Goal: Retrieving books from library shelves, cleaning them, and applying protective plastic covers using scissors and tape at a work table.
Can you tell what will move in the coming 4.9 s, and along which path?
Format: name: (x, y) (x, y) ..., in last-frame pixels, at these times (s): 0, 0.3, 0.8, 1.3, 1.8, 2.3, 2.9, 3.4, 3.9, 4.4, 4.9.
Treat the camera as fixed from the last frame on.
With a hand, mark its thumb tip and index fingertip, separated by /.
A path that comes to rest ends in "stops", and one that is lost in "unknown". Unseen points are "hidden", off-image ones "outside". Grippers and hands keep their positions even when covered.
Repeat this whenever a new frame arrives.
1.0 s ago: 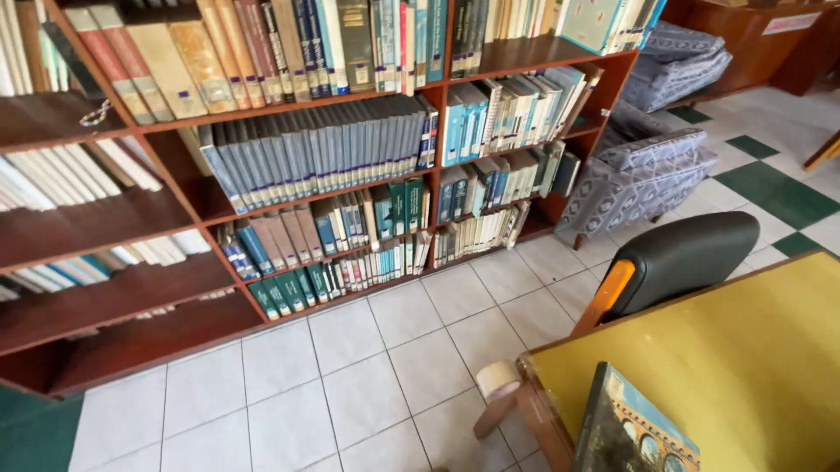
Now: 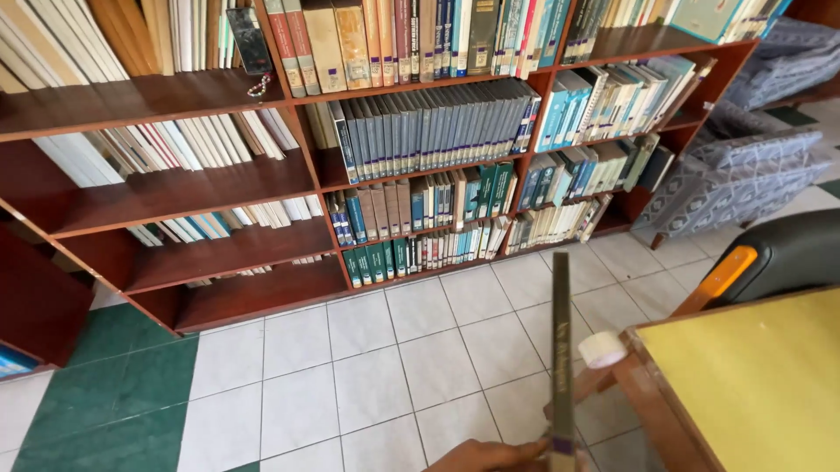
New Techniques hardcover book: (562, 361) (572, 345) (614, 338) (700, 432) outside (837, 429) (768, 451) (795, 452) stops
left hand: outside/(564, 453) outside/(522, 427) outside/(498, 433) (514, 467)/(531, 423) (704, 445)/(724, 407) (795, 437)/(788, 412) (711, 412)/(678, 398) (648, 403)/(648, 403) (627, 380)/(629, 374) (620, 389)/(622, 387) (608, 385)/(604, 376)
right hand: (573, 450)/(555, 423) (554, 415)/(536, 395) (605, 403)/(560, 401) (694, 434)/(673, 420) (727, 408)/(699, 407) (800, 468)/(765, 441) outside outside outside outside outside

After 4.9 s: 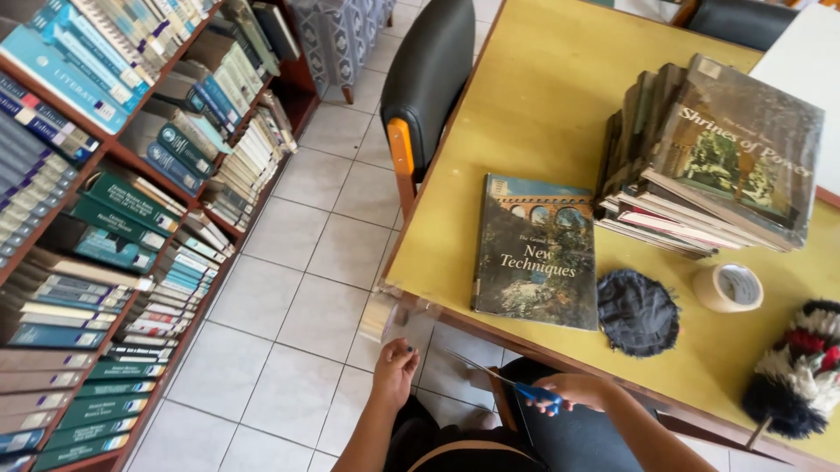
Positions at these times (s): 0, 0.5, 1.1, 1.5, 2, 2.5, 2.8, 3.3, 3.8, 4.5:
New Techniques hardcover book: (537, 253) (537, 253) (537, 253) (537, 253) (534, 253) (522, 281) (524, 272) (558, 263) (560, 266) (584, 267)
blue-handled scissors: (517, 387) (483, 374) (508, 391) (653, 332) stops
piece of clear tape: (413, 330) (415, 335) (408, 366) (427, 347) (447, 332) (452, 339) (492, 326) (549, 328) (581, 344) (624, 349)
left hand: (412, 349)/(404, 341) (410, 352)/(400, 346) (396, 372)/(394, 369) (419, 347)/(421, 341) (430, 330)/(427, 318) (423, 327)/(422, 323) (454, 291)/(458, 288) (536, 307)/(532, 305) (572, 330)/(567, 326) (610, 341)/(601, 332)
right hand: (540, 402)/(531, 406) (492, 385)/(491, 393) (526, 395)/(515, 398) (653, 368)/(659, 367) (470, 342)/(481, 292) (483, 359)/(475, 336) (499, 357)/(516, 339) (550, 371)/(556, 337) (600, 348)/(592, 350) (650, 354)/(649, 362)

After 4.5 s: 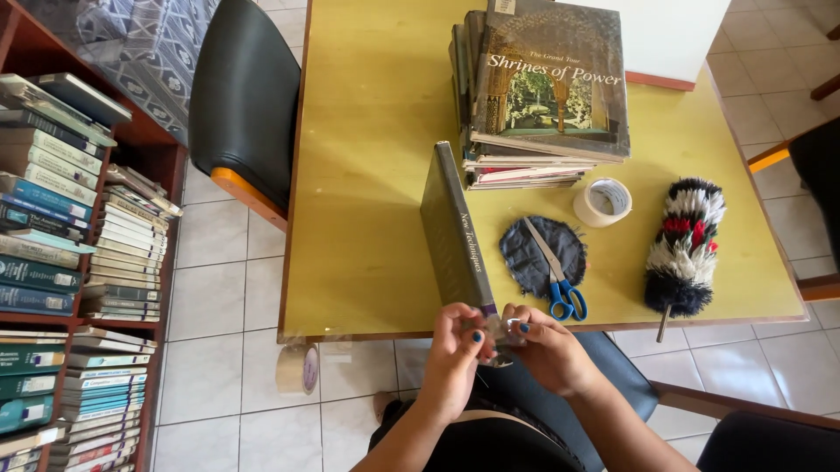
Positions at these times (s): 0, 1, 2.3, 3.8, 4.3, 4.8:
New Techniques hardcover book: (459, 249) (461, 249) (464, 251) (406, 270) (417, 287) (421, 278)
left hand: (479, 333)/(475, 322) (494, 346)/(486, 364) (491, 348)/(481, 362) (373, 365)/(375, 344) (402, 391)/(399, 359) (407, 364)/(399, 359)
right hand: (520, 328)/(522, 337) (521, 353)/(530, 349) (515, 353)/(525, 354) (403, 347)/(420, 353) (450, 330)/(454, 335) (517, 341)/(514, 338)

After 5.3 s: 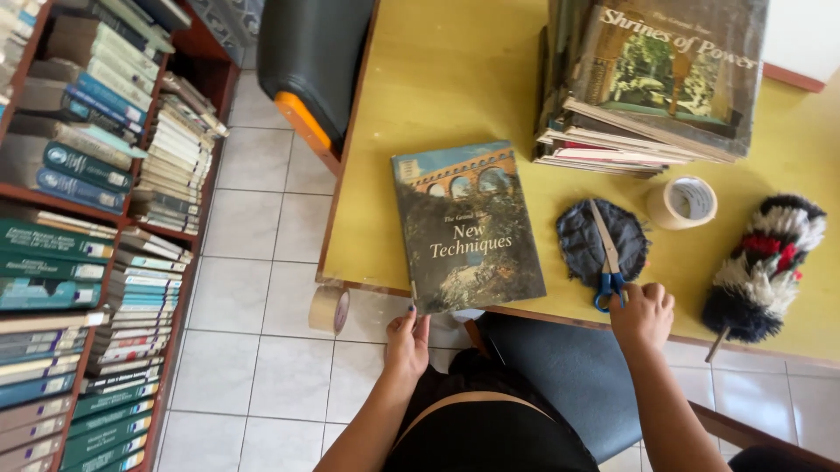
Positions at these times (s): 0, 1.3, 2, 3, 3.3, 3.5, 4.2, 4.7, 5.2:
blue-handled scissors: (609, 260) (456, 332) (484, 332) (583, 255) stops
piece of clear tape: hidden (377, 309) (402, 339) (429, 312) (437, 319) (431, 314) stops
left hand: (412, 306)/(403, 317) (372, 325)/(366, 329) (381, 348)/(375, 345) (424, 325)/(431, 312) (430, 326)/(436, 315) (418, 316)/(411, 300) (418, 316)/(426, 322) (417, 314)/(425, 321) (425, 317)/(430, 322)
right hand: (613, 296)/(625, 292) (467, 341)/(466, 341) (504, 332)/(494, 334) (551, 290)/(551, 274) (446, 331)/(443, 323) (448, 325)/(446, 324) (433, 306)/(439, 312) (432, 302)/(441, 314) (429, 304)/(449, 297)

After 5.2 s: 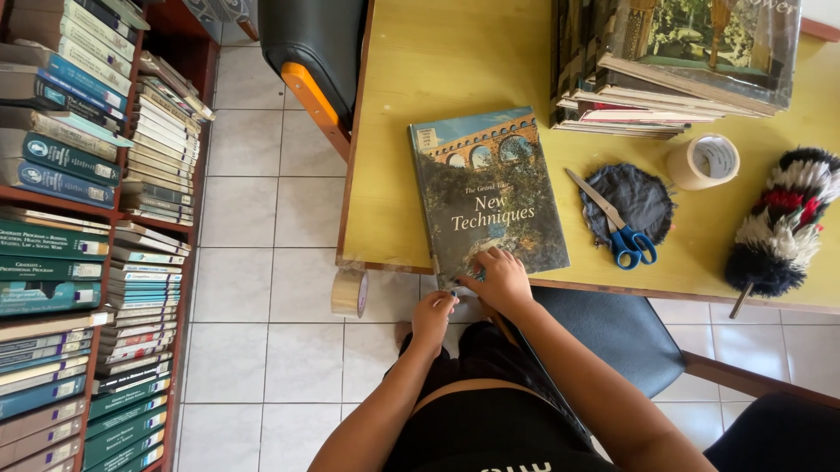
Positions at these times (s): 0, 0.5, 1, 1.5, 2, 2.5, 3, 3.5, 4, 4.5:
New Techniques hardcover book: (487, 198) (487, 198) (487, 198) (486, 198) (493, 199) (477, 191) (464, 190) (464, 191) (475, 189) (480, 192)
left hand: (455, 296)/(458, 300) (451, 295)/(456, 300) (448, 285)/(454, 303) (449, 288)/(454, 300) (424, 285)/(435, 294) (427, 286)/(434, 292) (431, 284)/(436, 288) (434, 283)/(438, 284) (425, 276)/(427, 281) (423, 282)/(424, 285)
right hand: (460, 282)/(480, 274) (468, 283)/(479, 269) (461, 283)/(475, 268) (558, 261)/(565, 246) (558, 264)/(561, 267) (522, 264)/(527, 252) (482, 271)/(488, 253) (480, 270)/(488, 255) (502, 268)/(513, 257) (521, 276)/(529, 265)

